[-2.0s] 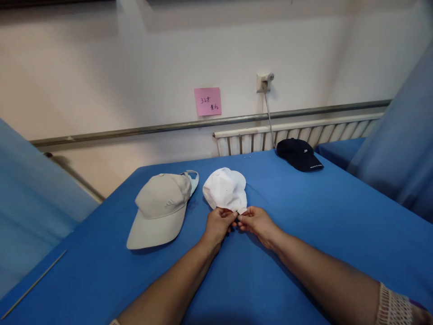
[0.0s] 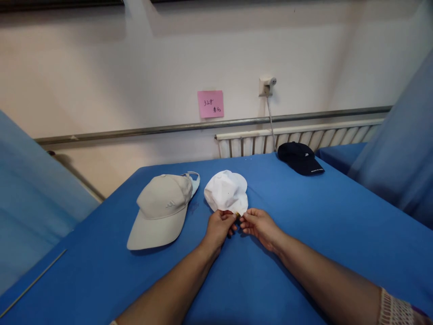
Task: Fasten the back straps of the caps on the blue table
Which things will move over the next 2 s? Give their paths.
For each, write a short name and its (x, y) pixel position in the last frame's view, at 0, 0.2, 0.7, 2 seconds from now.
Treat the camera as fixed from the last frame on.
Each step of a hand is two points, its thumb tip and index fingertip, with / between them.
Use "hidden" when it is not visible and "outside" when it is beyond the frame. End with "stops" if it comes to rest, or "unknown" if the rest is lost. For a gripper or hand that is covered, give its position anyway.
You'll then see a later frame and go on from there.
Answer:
white baseball cap: (226, 191) (226, 192) (226, 192) (235, 193)
left hand: (237, 215)/(233, 215) (238, 215)/(233, 215) (239, 215)/(233, 215) (225, 206)/(225, 196)
right hand: (241, 213)/(243, 219) (240, 213)/(243, 218) (240, 215)/(243, 218) (255, 204)/(257, 198)

